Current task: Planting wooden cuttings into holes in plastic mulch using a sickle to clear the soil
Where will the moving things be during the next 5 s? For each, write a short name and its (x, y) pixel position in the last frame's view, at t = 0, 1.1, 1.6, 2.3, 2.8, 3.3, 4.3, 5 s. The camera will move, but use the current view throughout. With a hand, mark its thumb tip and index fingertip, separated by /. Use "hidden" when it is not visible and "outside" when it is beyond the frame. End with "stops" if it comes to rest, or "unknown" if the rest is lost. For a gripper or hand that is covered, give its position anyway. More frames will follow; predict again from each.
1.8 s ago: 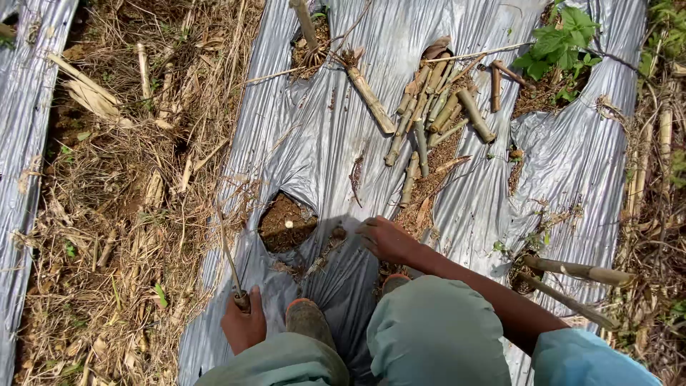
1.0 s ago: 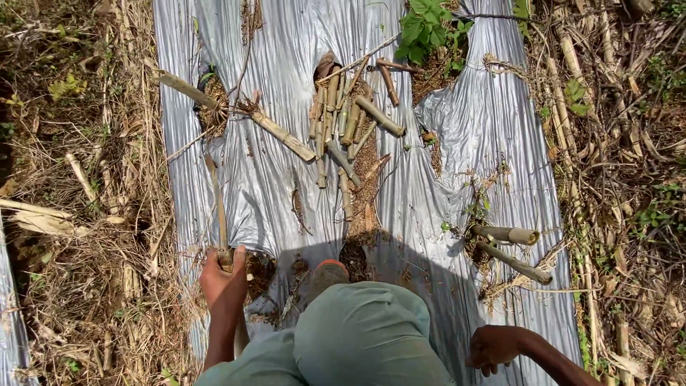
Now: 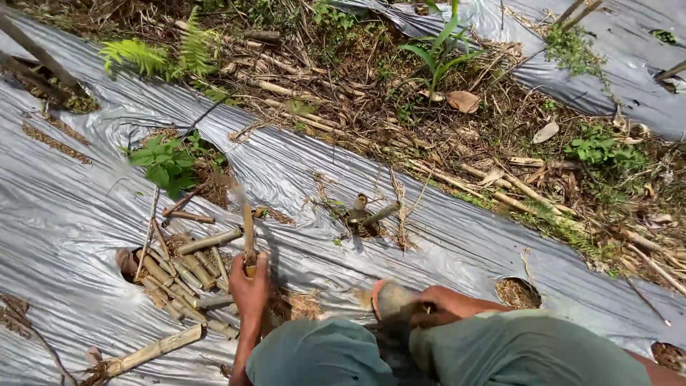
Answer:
sickle with wooden handle: (249, 236) (263, 237) (300, 248) (286, 252) (279, 257) (283, 239) (288, 210) (302, 189)
thin dry stalk with roots: (382, 213) (385, 210) (385, 219) (398, 184) (398, 187) (390, 211) (402, 246) (441, 246)
left hand: (262, 255)/(252, 250) (257, 246)/(252, 244) (304, 275)/(293, 271) (283, 262)/(277, 290) (270, 278)/(260, 290) (284, 258)/(271, 274) (292, 231)/(279, 244) (308, 211)/(295, 213)
right hand: (410, 320)/(407, 322) (372, 214)/(373, 221) (366, 216)/(369, 229) (378, 188)/(377, 197) (375, 222)/(375, 213) (365, 228)/(371, 225) (378, 242)/(380, 246) (402, 239)/(405, 239)

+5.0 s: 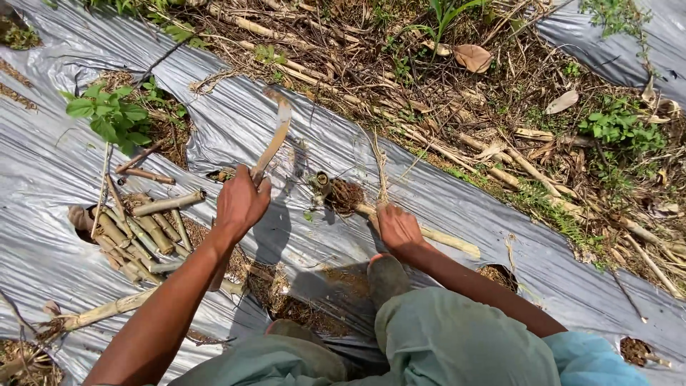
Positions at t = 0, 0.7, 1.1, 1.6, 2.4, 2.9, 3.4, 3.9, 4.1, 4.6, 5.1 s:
sickle with wooden handle: (264, 161) (322, 243) (321, 235) (318, 230) (320, 241) (321, 238) (316, 231) (309, 236) (315, 237) (319, 234) (324, 241)
thin dry stalk with roots: (418, 229) (400, 234) (398, 237) (396, 237) (397, 239) (396, 237) (394, 238) (399, 237) (402, 236) (393, 239) (390, 236)
left hand: (269, 187)/(256, 188) (318, 266)/(310, 268) (320, 259)/(311, 261) (322, 251)/(313, 255) (321, 259)/(313, 266) (321, 258)/(313, 264) (318, 256)/(311, 260) (312, 259)/(306, 265) (316, 263)/(306, 264) (323, 253)/(316, 258) (322, 267)/(311, 268)
right hand: (379, 217)/(384, 217) (364, 221)/(370, 219) (367, 223)/(369, 213) (369, 226)/(367, 212) (367, 228)/(371, 212) (371, 227)/(377, 220) (368, 225)/(377, 227) (370, 226)/(374, 219) (373, 226)/(376, 215) (368, 226)/(373, 217) (368, 222)/(371, 218)

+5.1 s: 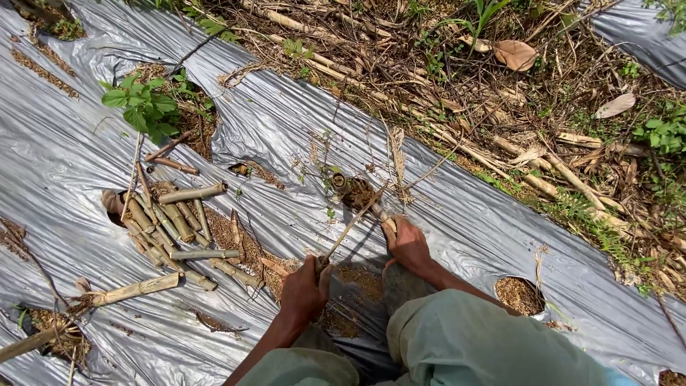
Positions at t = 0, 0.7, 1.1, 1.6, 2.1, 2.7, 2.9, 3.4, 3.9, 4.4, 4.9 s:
sickle with wooden handle: (337, 243) (329, 245) (317, 240) (323, 239) (311, 250) (233, 242) (257, 242) (271, 246) (267, 246) (266, 246) (286, 244)
thin dry stalk with roots: (407, 242) (417, 244) (412, 232) (425, 235) (412, 188) (442, 149) stops
thick dry stalk with root ball: (339, 182) (339, 182) (339, 182) (339, 182) (339, 182) (339, 182) (339, 182) (358, 192) (415, 201) (393, 219) (387, 234)
left hand: (332, 271)/(321, 270) (331, 264)/(321, 267) (320, 267)/(317, 271) (327, 265)/(321, 270) (315, 269)/(309, 280) (255, 259)/(237, 255) (272, 254)/(254, 253) (284, 261)/(277, 262) (283, 260)/(278, 268) (281, 263)/(274, 264) (291, 266)/(286, 264)
right hand: (385, 226)/(388, 222) (392, 233)/(398, 224) (395, 224)/(401, 216) (401, 225)/(403, 219) (399, 191)/(411, 168) (333, 219)/(335, 222) (339, 199)/(320, 193) (359, 205)/(354, 195) (377, 199)/(378, 200) (363, 204)/(368, 210) (375, 221)/(379, 207)

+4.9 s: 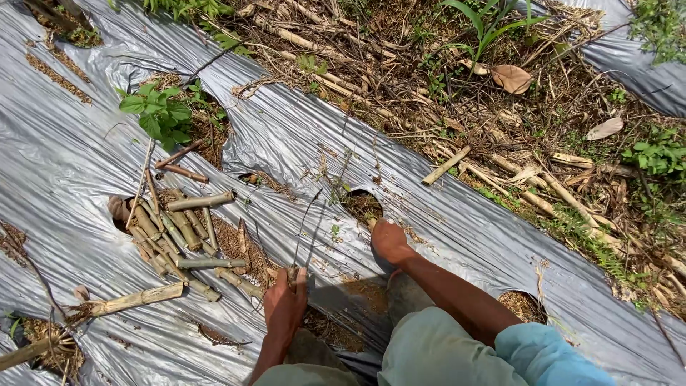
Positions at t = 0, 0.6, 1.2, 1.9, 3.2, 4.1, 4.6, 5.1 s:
sickle with wooden handle: (296, 255) (320, 253) (307, 244) (327, 247) (301, 164) (294, 219) (302, 209) (293, 181)
thick dry stalk with root ball: (394, 247) (419, 253) (421, 251) (425, 254) (425, 226) (439, 212) (440, 215) (447, 221)
left hand: (300, 277)/(295, 275) (323, 276)/(317, 278) (315, 268)/(310, 279) (319, 272)/(314, 273) (296, 183)/(286, 189) (287, 236)/(273, 238) (293, 235)/(283, 236) (284, 202)/(276, 201)
right hand: (380, 235)/(384, 221) (390, 238)/(395, 243) (385, 241)/(397, 235) (394, 240)/(396, 236) (408, 232)/(415, 228) (422, 219)/(425, 219) (428, 218)/(425, 212) (434, 223)/(432, 226)

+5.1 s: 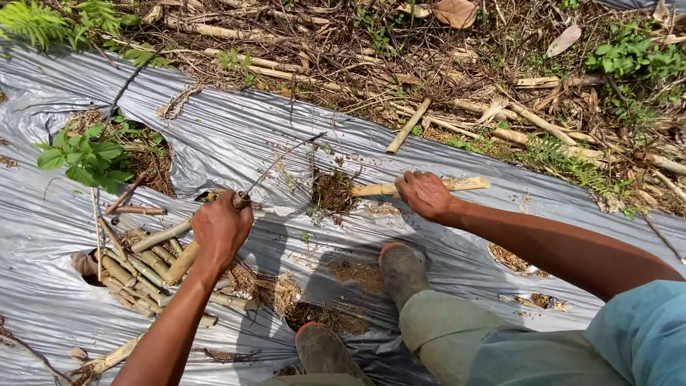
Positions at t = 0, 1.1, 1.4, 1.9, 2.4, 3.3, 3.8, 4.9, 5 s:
sickle with wooden handle: (249, 190) (254, 198) (246, 188) (225, 180) (232, 185) (237, 195) (258, 214) (275, 227) (273, 220)
thick dry stalk with root ball: (416, 187) (416, 190) (415, 190) (414, 200) (415, 199) (417, 198) (417, 208) (418, 216) (418, 209)
left hand: (246, 213)/(237, 215) (268, 226)/(267, 233) (251, 212)/(250, 221) (232, 206)/(234, 221) (245, 209)/(246, 213) (252, 217)/(255, 219) (269, 238)/(270, 247) (264, 244)/(258, 246) (263, 237)/(257, 239)
right hand: (407, 191)/(406, 194) (403, 191)/(407, 192) (401, 190)/(404, 189) (395, 206)/(403, 193) (400, 202)/(404, 200) (402, 201)/(407, 199) (403, 215)/(408, 203) (393, 214)/(392, 211) (399, 210)/(400, 205)

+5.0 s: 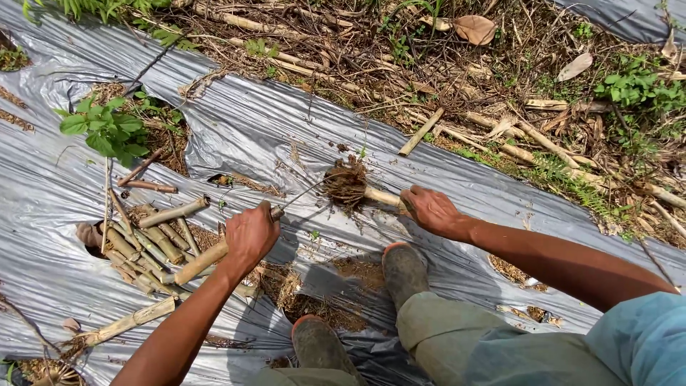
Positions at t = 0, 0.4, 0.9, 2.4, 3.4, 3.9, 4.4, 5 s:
sickle with wooden handle: (283, 207) (288, 222) (290, 228) (287, 220) (292, 233) (273, 192) (261, 185) (255, 188)
left hand: (272, 222)/(266, 224) (273, 208)/(273, 213) (283, 247)/(277, 250) (269, 238)/(264, 241) (289, 256)/(282, 267) (275, 217)/(275, 223) (271, 206)/(272, 219) (263, 214)/(262, 220)
right hand: (408, 209)/(409, 204) (404, 205)/(406, 212) (409, 209)/(405, 208) (400, 217)/(408, 210) (398, 211)/(403, 209) (394, 216)/(403, 202) (396, 225)/(403, 207) (404, 213)/(406, 197)

